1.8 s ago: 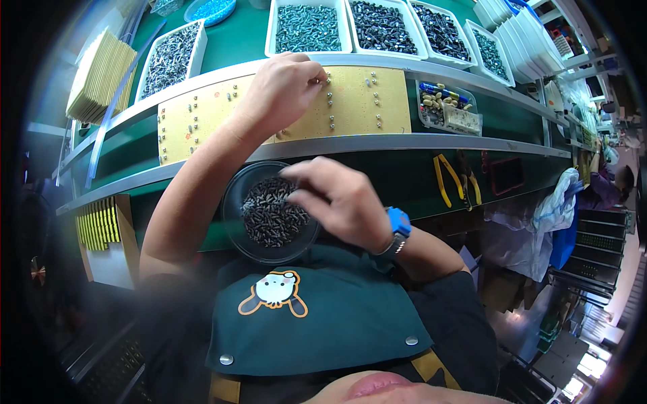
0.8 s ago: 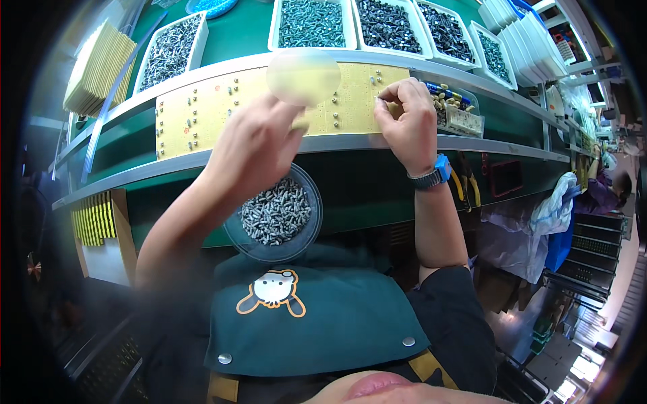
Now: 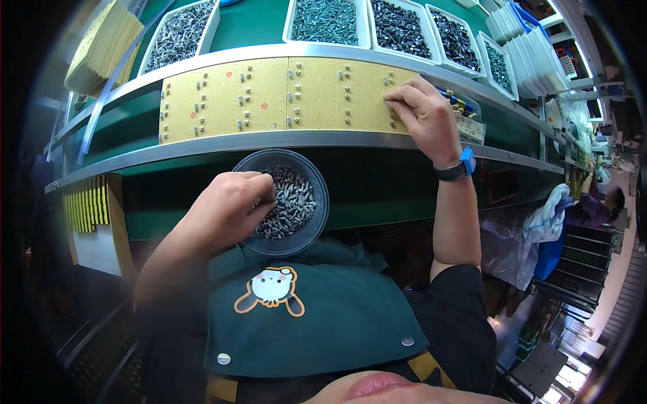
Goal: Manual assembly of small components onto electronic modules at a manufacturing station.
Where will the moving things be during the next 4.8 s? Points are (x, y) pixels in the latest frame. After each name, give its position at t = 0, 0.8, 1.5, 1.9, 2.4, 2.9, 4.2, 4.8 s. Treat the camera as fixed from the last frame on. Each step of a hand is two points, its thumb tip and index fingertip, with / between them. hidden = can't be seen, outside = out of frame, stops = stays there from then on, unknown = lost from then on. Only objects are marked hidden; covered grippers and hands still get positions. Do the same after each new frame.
smartphone in a dark red case: (501, 186) (501, 186) (501, 186) (501, 186) (501, 186) (501, 186) hidden (516, 167)
left hand: (265, 209)/(262, 203) (338, 89)/(339, 86) (332, 93)/(335, 90) (336, 96)/(334, 93) (342, 92)/(335, 92) (337, 94)/(332, 93) (268, 208)/(271, 201) (287, 198)/(295, 188)
right hand: (395, 102)/(389, 99) (285, 204)/(280, 192) (298, 197)/(290, 188) (383, 143)/(376, 129) (396, 119)/(400, 119) (393, 118)/(399, 120) (497, 142)/(503, 136) (500, 161)/(512, 185)

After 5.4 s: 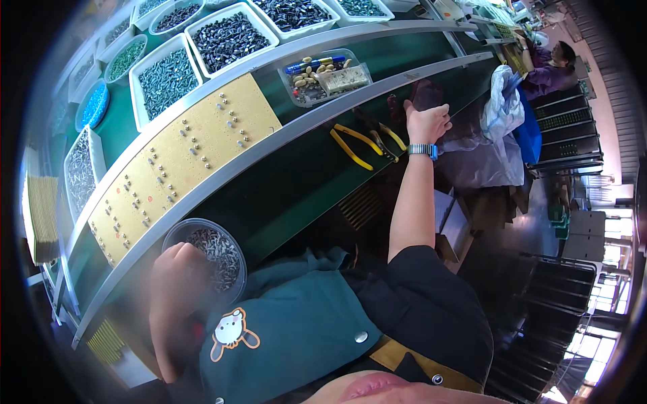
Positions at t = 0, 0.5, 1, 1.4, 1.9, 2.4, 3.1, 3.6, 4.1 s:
left hand: (201, 273)/(199, 265) (218, 265)/(217, 259) (201, 261)/(200, 253) (202, 260)/(202, 255) (194, 242)/(193, 235) (187, 212)/(185, 202) (195, 188)/(194, 181) (202, 177)/(203, 170) (202, 176)/(202, 172)
right hand: (408, 104)/(440, 107) (314, 128)/(311, 119) (437, 121)/(433, 112) (435, 124)/(430, 115) (434, 123)/(429, 114) (432, 128)/(427, 112) (334, 169)/(325, 163) (341, 156)/(337, 149) (439, 120)/(441, 101)

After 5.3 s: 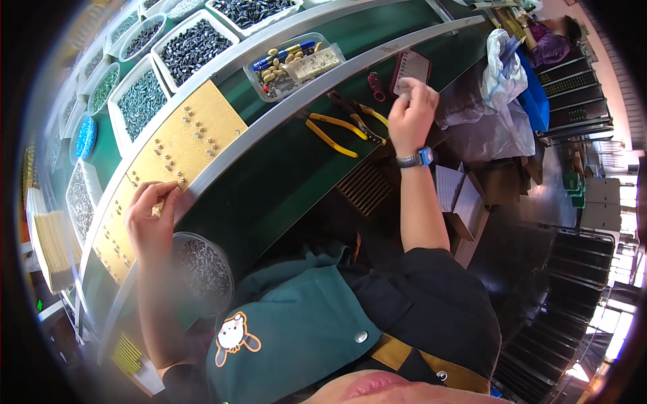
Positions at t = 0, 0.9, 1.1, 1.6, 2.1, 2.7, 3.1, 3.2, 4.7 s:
round clear plastic bowl of small metal components: (199, 274) (199, 274) (199, 274) (199, 274) (199, 274) (199, 274) (199, 274) (199, 274) (171, 298)
left hand: (176, 194)/(173, 193) (201, 287)/(195, 275) (199, 284)/(192, 274) (194, 281)/(191, 273) (196, 282)/(194, 274) (194, 271)/(192, 262) (188, 271)/(189, 263) (187, 271)/(187, 262) (162, 323)/(153, 320)
right hand: (403, 98)/(399, 84) (428, 78)/(428, 64) (433, 70)/(435, 54) (435, 66)/(439, 48) (433, 73)/(432, 55) (427, 108)/(423, 93) (425, 106)/(419, 91) (423, 108)/(418, 91) (180, 269)/(186, 272)

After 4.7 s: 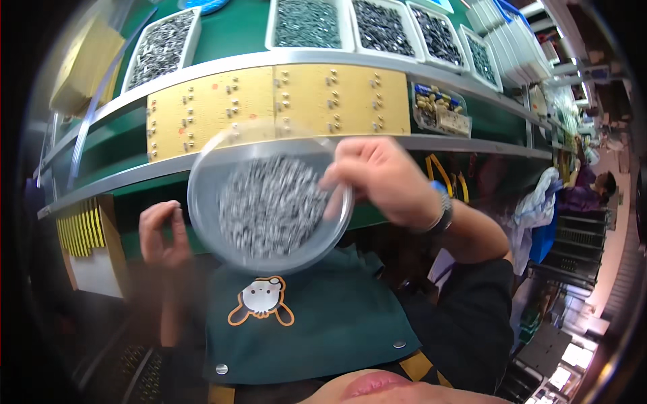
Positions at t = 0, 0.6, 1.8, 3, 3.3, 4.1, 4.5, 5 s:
round clear plastic bowl of small metal components: (271, 198) (216, 42) (238, 40) stops
long clear blue plastic tube of chips: (99, 89) (99, 89) (193, 64) (231, 195) (218, 190) (220, 201) (214, 198) (214, 203)
left hand: (186, 217)/(182, 206) (211, 248)/(209, 242) (188, 110)/(206, 96) (321, 178)/(334, 176) (303, 169)/(316, 170) (301, 186)/(314, 183) (313, 190)/(323, 183) (301, 183)/(315, 180)
right hand: (330, 176)/(335, 184) (250, 30)/(247, 34) (309, 233)/(304, 210) (365, 170)/(364, 169) (413, 133)/(414, 129) (377, 175)/(377, 153) (340, 179)/(340, 172) (407, 117)/(406, 113)

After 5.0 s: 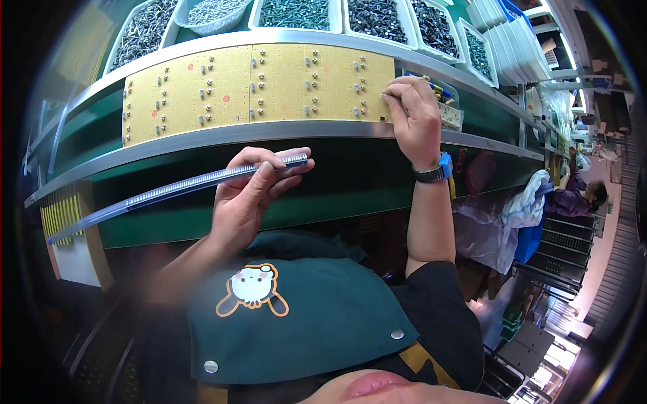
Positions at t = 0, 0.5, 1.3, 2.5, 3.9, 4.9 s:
long clear blue plastic tube of chips: (177, 188) (175, 188) (173, 218) (170, 202) (166, 207) (163, 223)
left hand: (262, 166)/(278, 162) (264, 168)/(278, 164) (269, 183)/(280, 174) (245, 174)/(260, 170) (249, 179)/(265, 176) (244, 188)/(257, 178)
right hand: (390, 97)/(389, 92) (385, 98)/(384, 92) (303, 170)/(304, 159) (361, 120)/(358, 102) (339, 121)/(336, 119) (285, 180)/(286, 173)

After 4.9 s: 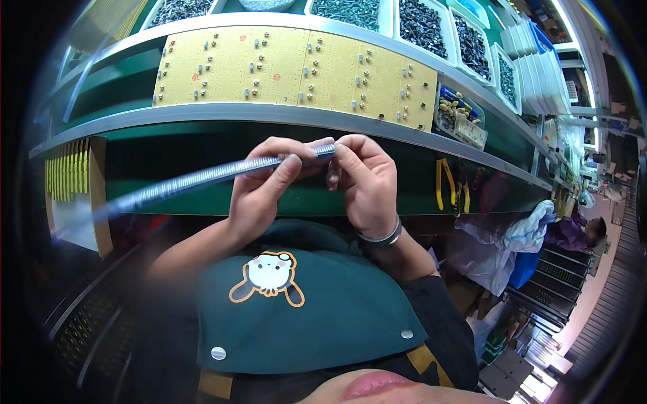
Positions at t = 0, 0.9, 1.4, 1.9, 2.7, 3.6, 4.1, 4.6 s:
long clear blue plastic tube of chips: (192, 181) (191, 167) (182, 171) (178, 187) (172, 210) (165, 190) (182, 222) (163, 184)
left hand: (294, 159)/(308, 152) (286, 151)/(302, 148) (293, 168)/(306, 159) (270, 157)/(287, 152) (269, 166)/(284, 155) (257, 157)/(273, 150) (274, 169)/(285, 156) (244, 157)/(261, 149)
right hand: (333, 160)/(335, 153) (396, 105)/(390, 93) (325, 151)/(325, 145) (395, 72)/(394, 70) (312, 158)/(313, 136) (336, 116)/(332, 112) (307, 152)/(305, 148) (340, 85)/(342, 81)

